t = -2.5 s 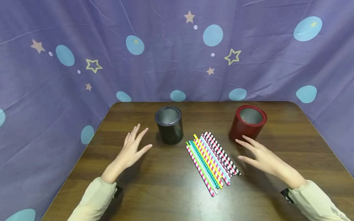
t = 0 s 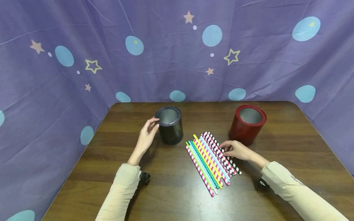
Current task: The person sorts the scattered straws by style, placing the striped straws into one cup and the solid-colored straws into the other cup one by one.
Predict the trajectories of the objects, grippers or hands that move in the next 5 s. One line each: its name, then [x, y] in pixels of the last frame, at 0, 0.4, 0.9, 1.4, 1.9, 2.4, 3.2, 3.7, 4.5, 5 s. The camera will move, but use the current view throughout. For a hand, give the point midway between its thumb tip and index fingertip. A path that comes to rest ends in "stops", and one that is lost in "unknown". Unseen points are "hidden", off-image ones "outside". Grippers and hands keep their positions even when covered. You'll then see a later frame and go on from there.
black and white striped straw: [225, 152] [225, 152] [224, 149] [217, 142] [209, 134] [200, 125] [191, 108] [187, 101] [175, 114] [170, 122]
right hand: [217, 151] [217, 150] [217, 147] [210, 139] [204, 131] [196, 123] [187, 108] [183, 101] [176, 104] [181, 111]

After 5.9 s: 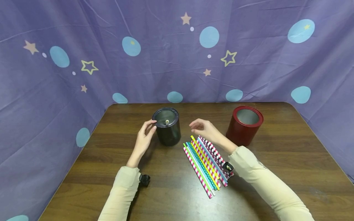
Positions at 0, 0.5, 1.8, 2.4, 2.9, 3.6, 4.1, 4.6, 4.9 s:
red and white striped straw: [217, 153] [217, 153] [218, 154] [218, 154] [219, 152] [220, 152] [218, 149] [213, 137] [210, 130]
right hand: [187, 128] [196, 134] [208, 145] [209, 147] [209, 147] [209, 146] [209, 141] [207, 130] [205, 125]

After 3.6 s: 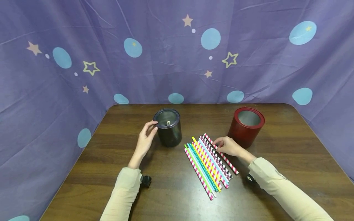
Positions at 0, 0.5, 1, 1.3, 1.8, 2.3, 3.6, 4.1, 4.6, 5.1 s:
red and white striped straw: [221, 153] [220, 150] [215, 138] [211, 131] [207, 121] [204, 117] [197, 103] [190, 103] [176, 116] [176, 116]
right hand: [210, 147] [210, 142] [208, 132] [206, 126] [203, 118] [202, 114] [194, 101] [188, 102] [183, 106] [188, 114]

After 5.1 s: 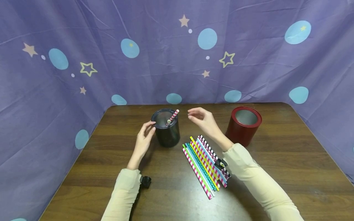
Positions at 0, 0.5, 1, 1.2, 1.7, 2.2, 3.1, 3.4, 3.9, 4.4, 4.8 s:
right hand: [185, 114] [187, 124] [192, 131] [194, 133] [199, 137] [202, 141] [205, 145] stops

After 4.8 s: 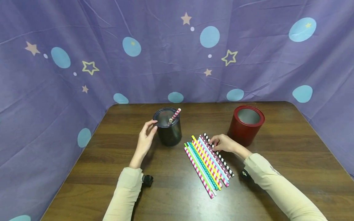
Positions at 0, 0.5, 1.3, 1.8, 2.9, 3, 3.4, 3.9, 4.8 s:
black and white striped straw: [218, 154] [219, 154] [220, 150] [219, 147] [212, 138] [211, 137] [208, 131] [204, 125] [199, 112]
right hand: [207, 147] [206, 147] [209, 141] [208, 138] [204, 128] [204, 127] [202, 124] [200, 122] [198, 110]

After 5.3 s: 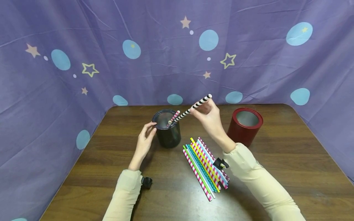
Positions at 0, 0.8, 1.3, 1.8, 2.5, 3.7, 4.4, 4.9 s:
black and white striped straw: [190, 110] [181, 111] [176, 117] [173, 117] stops
right hand: [189, 107] [180, 110] [177, 110] [182, 116] [191, 126] [203, 144] [203, 149] [204, 151]

